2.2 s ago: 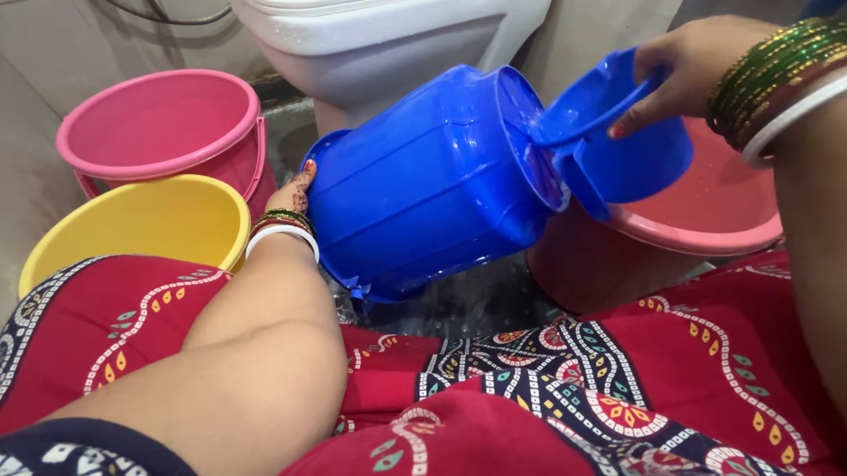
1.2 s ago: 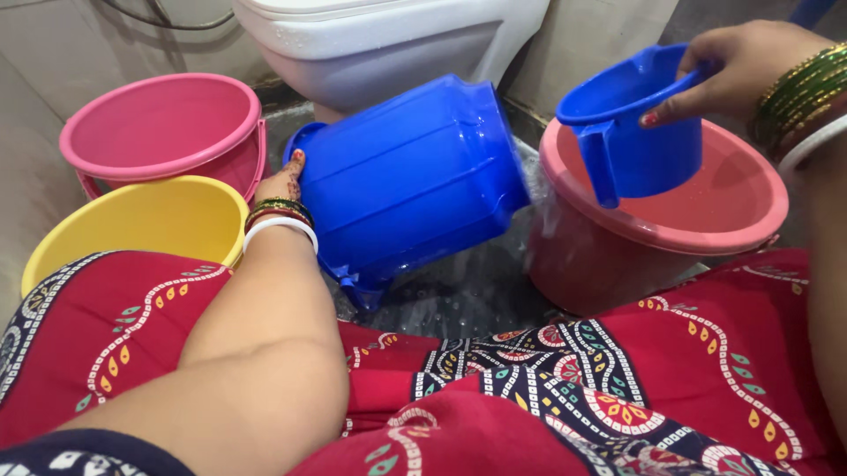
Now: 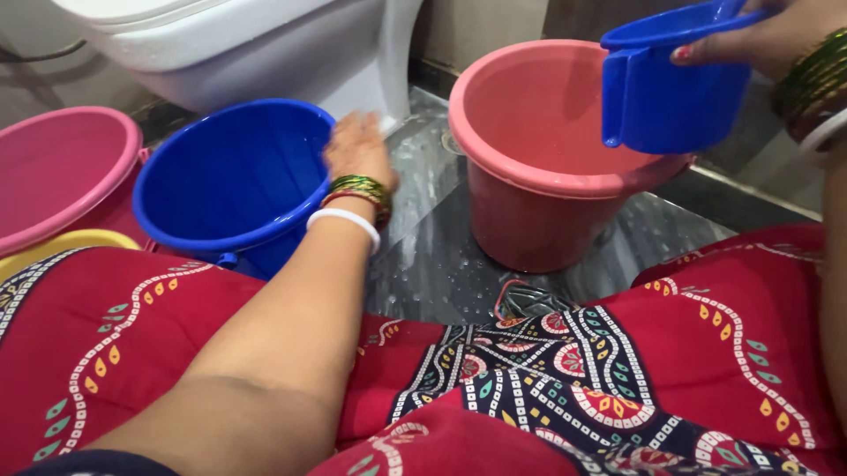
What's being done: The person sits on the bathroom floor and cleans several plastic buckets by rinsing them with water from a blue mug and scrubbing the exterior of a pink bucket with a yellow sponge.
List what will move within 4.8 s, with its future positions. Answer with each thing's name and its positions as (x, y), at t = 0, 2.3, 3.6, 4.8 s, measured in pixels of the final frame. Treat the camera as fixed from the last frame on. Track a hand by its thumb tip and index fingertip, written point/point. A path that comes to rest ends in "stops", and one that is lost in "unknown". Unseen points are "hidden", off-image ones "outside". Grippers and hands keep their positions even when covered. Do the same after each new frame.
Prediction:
blue plastic bucket: (241, 185) (196, 186) stops
blue plastic mug: (679, 82) (632, 228) (605, 222) (605, 222)
salmon-pink plastic bucket: (556, 156) (414, 117) (414, 137) (400, 195)
scrub brush with yellow bristles and dark back: (532, 303) (532, 303) (552, 259) (429, 154)
left hand: (388, 144)/(364, 112) (413, 102)/(402, 106) (428, 138)/(428, 135) (414, 118)/(423, 171)
right hand: (680, 59)/(728, 30) (617, 277)/(629, 260) (560, 236)/(551, 237) (446, 181)/(462, 142)

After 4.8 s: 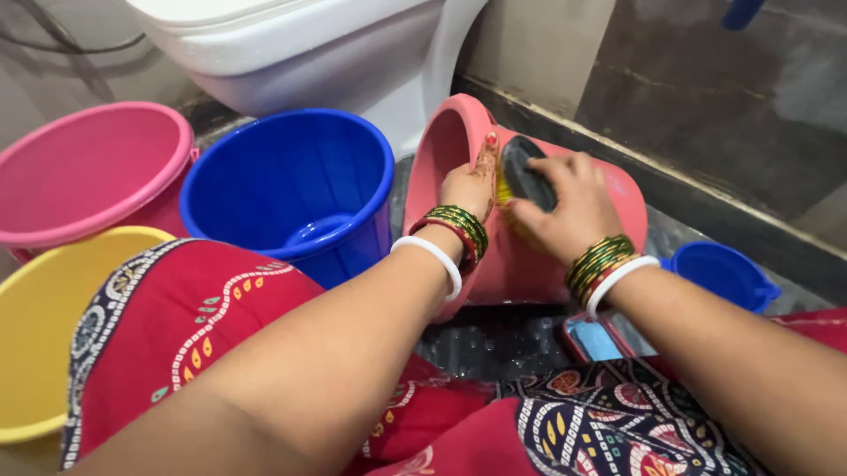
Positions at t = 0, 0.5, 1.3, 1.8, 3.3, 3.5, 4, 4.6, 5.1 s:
salmon-pink plastic bucket: (519, 225) (509, 218) (534, 215) (513, 213) (517, 220) (527, 211) (529, 236) (508, 224) (505, 225)
scrub brush with yellow bristles and dark back: (523, 178) (517, 172) (643, 197) (584, 186) (540, 180) (592, 181) (586, 175) (596, 181) (567, 190)
left hand: (498, 137)/(495, 190) (497, 125)/(502, 162) (524, 162)/(524, 178) (512, 136)/(504, 135) (529, 134)/(548, 122) (513, 146)/(522, 157) (555, 170)/(564, 169) (500, 132)/(505, 136) (498, 127)/(509, 141)
right hand: (525, 204)/(544, 166) (528, 193)/(546, 159) (627, 183)/(655, 173) (586, 179)/(608, 163) (549, 166)/(561, 140) (595, 165)/(606, 153) (594, 151)/(599, 143) (595, 168)/(602, 155) (575, 183)/(582, 168)

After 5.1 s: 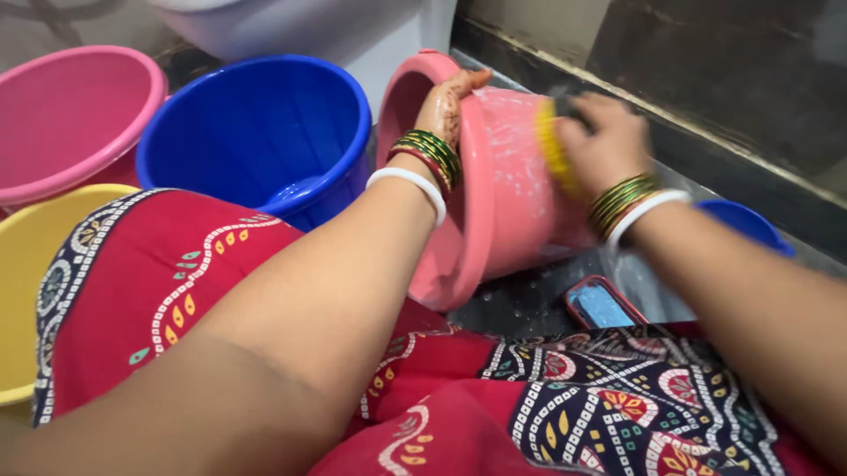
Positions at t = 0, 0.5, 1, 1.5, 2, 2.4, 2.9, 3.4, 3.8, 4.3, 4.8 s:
salmon-pink plastic bucket: (492, 178) (495, 182) (504, 177) (511, 178) (497, 166) (516, 171) (510, 168) (522, 161) (501, 185) (511, 193) (525, 188)
scrub brush with yellow bristles and dark back: (559, 136) (523, 138) (529, 112) (544, 98) (533, 117) (624, 140) (626, 143) (629, 124) (538, 129) (575, 142) (609, 130)
left hand: (480, 67)/(494, 83) (474, 74)/(487, 80) (514, 108)/(521, 128) (545, 117)/(551, 131) (504, 52)/(526, 76) (472, 42)/(488, 52) (476, 46)/(499, 61) (540, 101)/(451, 56) (507, 67)/(484, 95) (488, 51)/(474, 90) (490, 50)/(505, 60)
right hand: (566, 127)/(575, 109) (538, 120)/(549, 99) (535, 79)/(547, 75) (553, 65)/(563, 63) (549, 101)/(556, 90) (611, 110)/(630, 99) (616, 114)/(633, 105) (625, 99)/(642, 95) (546, 102)/(549, 96) (578, 122)/(586, 111) (602, 95)/(602, 103)

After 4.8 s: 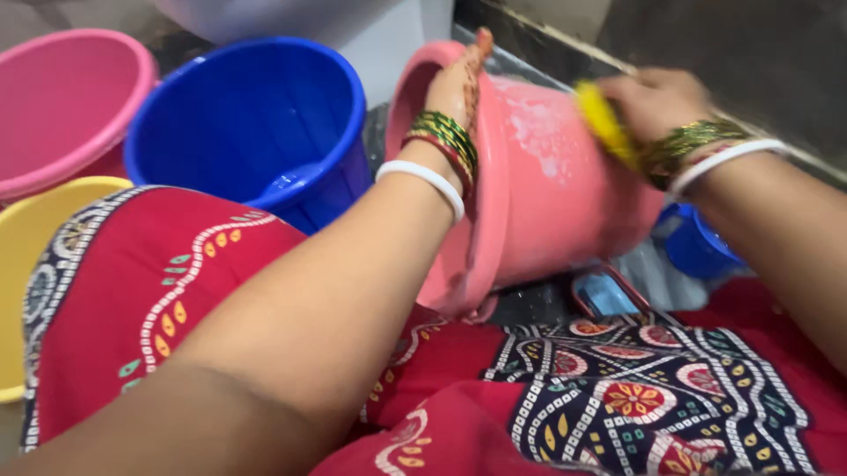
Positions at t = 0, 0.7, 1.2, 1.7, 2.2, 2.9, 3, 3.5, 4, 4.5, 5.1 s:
salmon-pink plastic bucket: (523, 182) (515, 179) (546, 175) (530, 166) (517, 164) (504, 164) (496, 163) (482, 163) (513, 171) (522, 200) (577, 187)
scrub brush with yellow bristles and dark back: (606, 119) (528, 135) (553, 88) (655, 139) (634, 132) (589, 137) (508, 137) (535, 133) (618, 106) (515, 132) (609, 75)
left hand: (479, 41)/(495, 51) (480, 15)/(483, 72) (522, 54)/(530, 64) (498, 56)/(503, 59) (490, 28)/(498, 41) (474, 15)/(460, 62) (452, 10)/(460, 40) (437, 11)/(441, 51) (516, 126)/(430, 65) (480, 66)/(464, 98) (563, 73)/(557, 51)
right hand: (597, 83)/(597, 91) (540, 121)/(552, 91) (532, 33)/(535, 38) (640, 93)/(650, 98) (620, 94)/(638, 87) (589, 109)/(601, 90) (533, 127)/(541, 97) (539, 122)/(549, 94) (615, 80)/(633, 75) (531, 133)/(541, 99) (600, 32)/(607, 33)

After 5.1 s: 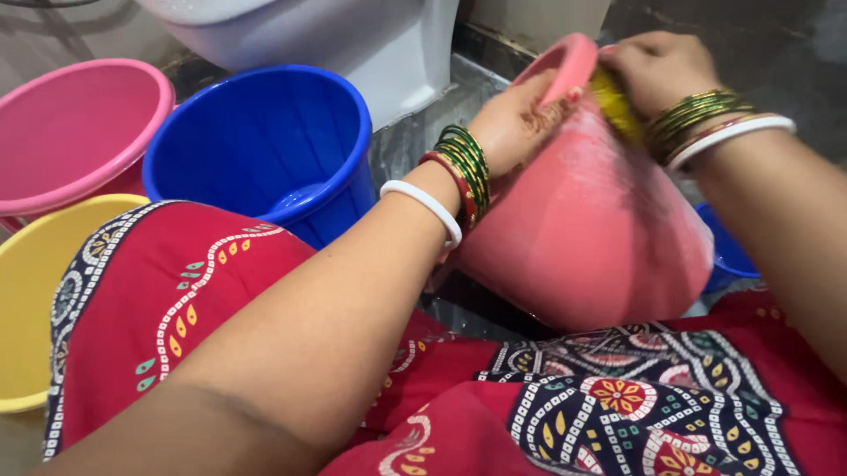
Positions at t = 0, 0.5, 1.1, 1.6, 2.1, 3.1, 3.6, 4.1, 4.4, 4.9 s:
salmon-pink plastic bucket: (580, 205) (530, 182) (516, 189) (501, 190) (494, 189) (526, 186) (537, 186) (519, 169) (510, 175) (532, 208)
scrub brush with yellow bristles and dark back: (613, 100) (500, 152) (508, 145) (512, 162) (548, 169) (641, 170) (632, 156) (603, 148) (579, 148) (612, 135)
left hand: (570, 97)/(564, 76) (484, 36)/(473, 58) (491, 46)/(464, 72) (501, 58)/(487, 89) (489, 50)/(474, 86) (521, 89)/(485, 45) (516, 69)/(494, 52) (506, 97)/(448, 73) (508, 108)/(461, 81) (523, 181)/(460, 43)
right hand: (606, 61)/(612, 62) (500, 182)/(509, 132) (518, 153)/(528, 116) (534, 158)/(536, 133) (556, 156)/(562, 137) (620, 128)/(639, 143) (618, 120)/(634, 120) (599, 139)/(625, 116) (577, 130)/(596, 108) (599, 132)/(627, 111)

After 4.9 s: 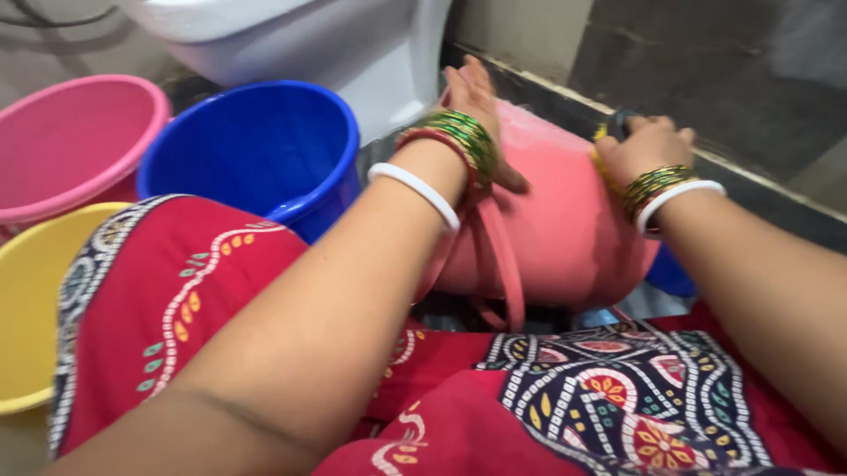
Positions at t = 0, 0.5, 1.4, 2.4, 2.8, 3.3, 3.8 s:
salmon-pink plastic bucket: (540, 212) (537, 231) (532, 214) (546, 217) (553, 212) (547, 219) (529, 222)
scrub brush with yellow bristles and dark back: (614, 143) (517, 132) (561, 140) (507, 117) (600, 148) (522, 158) (505, 137)
left hand: (532, 186)/(471, 57) (510, 180)/(473, 53) (443, 161)/(451, 146) (486, 183)/(487, 171) (500, 182)/(495, 182) (503, 194)/(502, 184) (486, 188)/(482, 198)
right hand: (602, 140)/(628, 121) (505, 163)/(524, 113) (555, 162)/(573, 124) (509, 128)/(520, 105) (586, 122)/(598, 126) (516, 134)/(524, 129) (490, 102)/(500, 106)

